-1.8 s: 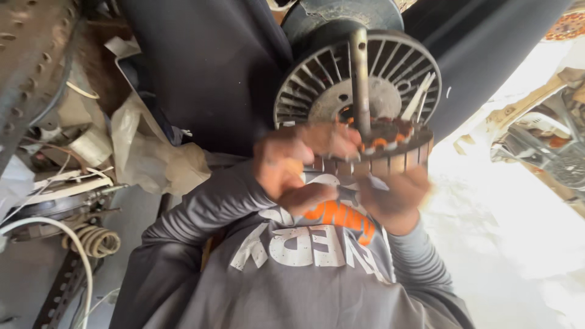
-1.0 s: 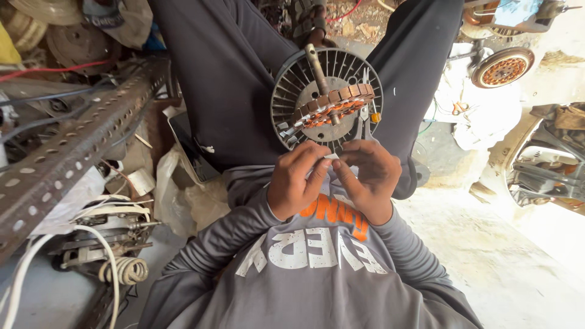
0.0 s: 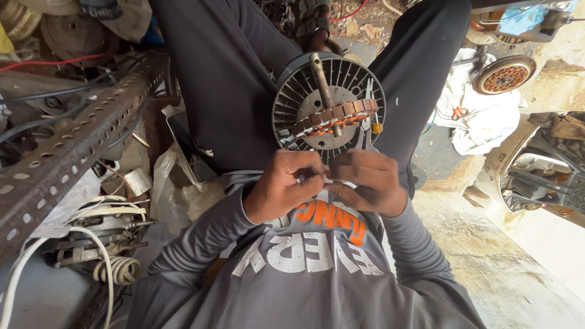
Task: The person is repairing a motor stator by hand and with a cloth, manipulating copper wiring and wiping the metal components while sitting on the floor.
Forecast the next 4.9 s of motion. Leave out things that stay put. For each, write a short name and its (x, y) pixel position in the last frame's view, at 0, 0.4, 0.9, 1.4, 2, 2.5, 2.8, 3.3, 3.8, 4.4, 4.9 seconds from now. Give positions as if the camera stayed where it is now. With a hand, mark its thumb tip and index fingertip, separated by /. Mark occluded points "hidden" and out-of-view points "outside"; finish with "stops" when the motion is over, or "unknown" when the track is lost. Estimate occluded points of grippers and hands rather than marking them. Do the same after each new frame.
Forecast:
motor stator with copper windings and shaft: (332, 118) (332, 113) (322, 111) (310, 107) (302, 99) (302, 94) (318, 107) (344, 112) stops
small white insulation paper piece: (327, 180) (345, 131) hidden hidden (320, 125) (326, 121) hidden hidden hidden hidden hidden
small white insulation paper piece: hidden hidden hidden hidden hidden hidden hidden hidden (333, 149) (283, 151) hidden
left hand: (324, 177)/(319, 179) (331, 131)/(329, 99) (326, 131)/(318, 87) (323, 135)/(304, 95) (323, 138)/(300, 108) (329, 133)/(306, 106) (330, 133)/(300, 99) (300, 133)/(292, 119) (328, 155)/(327, 148) (271, 153)/(269, 152) (323, 135)/(323, 121)
right hand: (330, 183)/(334, 172) (340, 134)/(356, 133) (330, 132)/(342, 124) (330, 133)/(343, 124) (326, 138)/(342, 119) (335, 137)/(355, 116) (340, 153)/(339, 139) (322, 158)/(319, 151) (340, 156)/(340, 156) (301, 169)/(296, 167) (346, 146)/(358, 136)

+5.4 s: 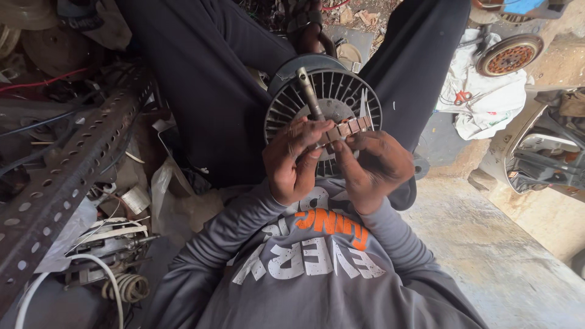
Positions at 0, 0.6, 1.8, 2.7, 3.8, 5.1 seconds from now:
motor stator with copper windings and shaft: (333, 133) (308, 132) (308, 132) (301, 127) (297, 129) (334, 101)
small white insulation paper piece: hidden (336, 165) (313, 185) hidden (302, 137) hidden
left hand: (316, 145)/(317, 126) (304, 190)/(296, 176) (312, 184)/(308, 186) (309, 154)/(286, 114) (307, 150)/(277, 128) (215, 94)/(231, 86)
right hand: (340, 139)/(352, 142) (341, 165)/(348, 164) (323, 194)/(323, 188) (319, 154)/(330, 141) (317, 141)/(325, 121) (184, 225)/(166, 231)

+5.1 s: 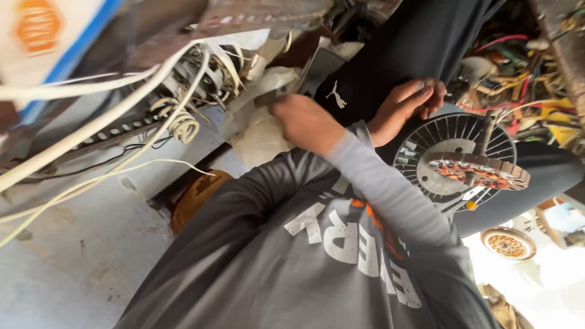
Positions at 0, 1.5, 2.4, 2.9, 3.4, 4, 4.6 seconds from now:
small white insulation paper piece: hidden hidden hidden hidden (456, 218) (452, 206) (449, 195)
left hand: (429, 90)/(439, 98) (412, 82)/(426, 87) (435, 97)/(452, 102) (439, 113)/(449, 114) (453, 242)/(435, 225) (464, 226)/(462, 215) (444, 204)/(453, 196)
right hand: (284, 125)/(270, 112) (266, 98)/(265, 94) (306, 145)/(295, 126) (439, 212)/(449, 210) (441, 227)/(465, 226) (439, 215)/(479, 206) (432, 201)/(435, 201)

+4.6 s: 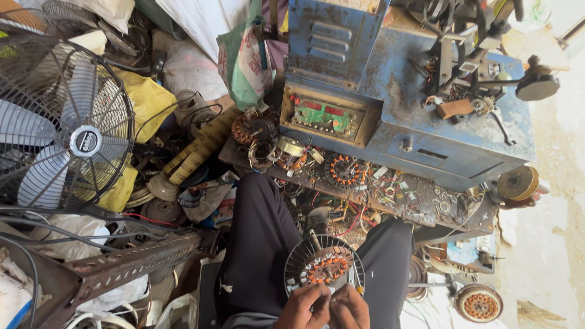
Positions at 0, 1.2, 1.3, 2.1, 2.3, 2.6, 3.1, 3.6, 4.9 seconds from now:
motor stator with copper windings and shaft: (325, 267) (325, 267) (325, 267) (327, 263) (331, 276) (332, 282) (327, 283) (327, 289) (331, 291)
small white insulation paper piece: (331, 291) (337, 303) (343, 301) (340, 288) (340, 285) (336, 284) (331, 283) (325, 281) hidden
left hand: (326, 300)/(322, 290) (329, 303)/(328, 297) (337, 293)/(334, 276) (323, 271)/(320, 254) (312, 279)/(313, 255) (313, 284)/(314, 258) (327, 287)/(309, 254) (329, 302)/(307, 266) (324, 296)/(308, 262)
right hand: (336, 304)/(337, 303) (337, 315)/(341, 300) (341, 306)/(347, 298) (341, 285)/(352, 289) (338, 283)/(347, 285) (334, 277)/(342, 279) (334, 289)/(336, 279) (329, 286)/(341, 276) (352, 288)/(359, 283)

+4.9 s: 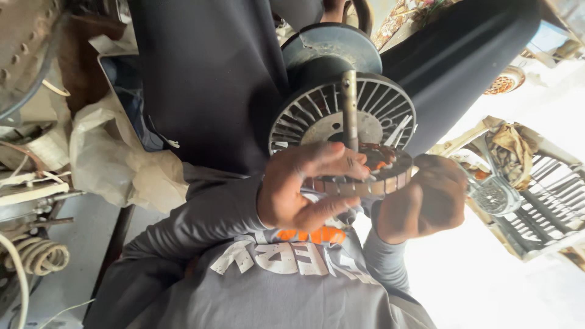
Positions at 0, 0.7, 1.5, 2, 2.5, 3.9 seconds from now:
motor stator with copper windings and shaft: (358, 171) (361, 142) (361, 142) (361, 142) (367, 152) (349, 145)
small white insulation paper piece: hidden (355, 201) (340, 204) (362, 220) hidden hidden
left hand: (350, 205)/(337, 152) (345, 211)/(339, 200) (335, 204)/(332, 207) (347, 218)/(357, 213) (367, 187)/(402, 167) (359, 179)/(355, 155)
right hand: (402, 189)/(415, 172) (360, 190)/(364, 189) (347, 203)/(345, 210) (360, 226)/(375, 218) (366, 183)/(389, 175) (364, 177)/(388, 159)

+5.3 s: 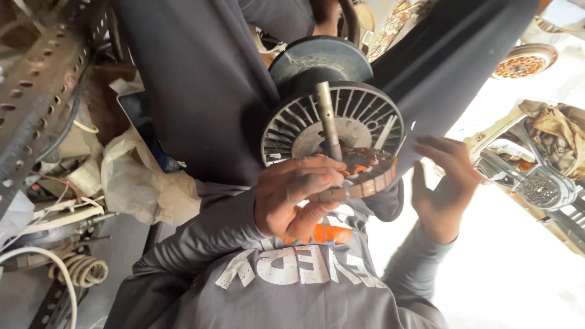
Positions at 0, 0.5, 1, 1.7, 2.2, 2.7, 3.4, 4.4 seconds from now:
motor stator with copper windings and shaft: (346, 177) (367, 197) (379, 213) (379, 213) (379, 213) (379, 213) (347, 179) (332, 161)
left hand: (337, 200)/(327, 175) (332, 196)/(324, 184) (329, 180)/(339, 172) (355, 232)/(355, 229) (346, 231)/(345, 229) (353, 229)/(353, 227) (352, 200)/(340, 164) (347, 206)/(323, 184)
right hand: (407, 159)/(410, 147) (535, 65)/(539, 55) unknown

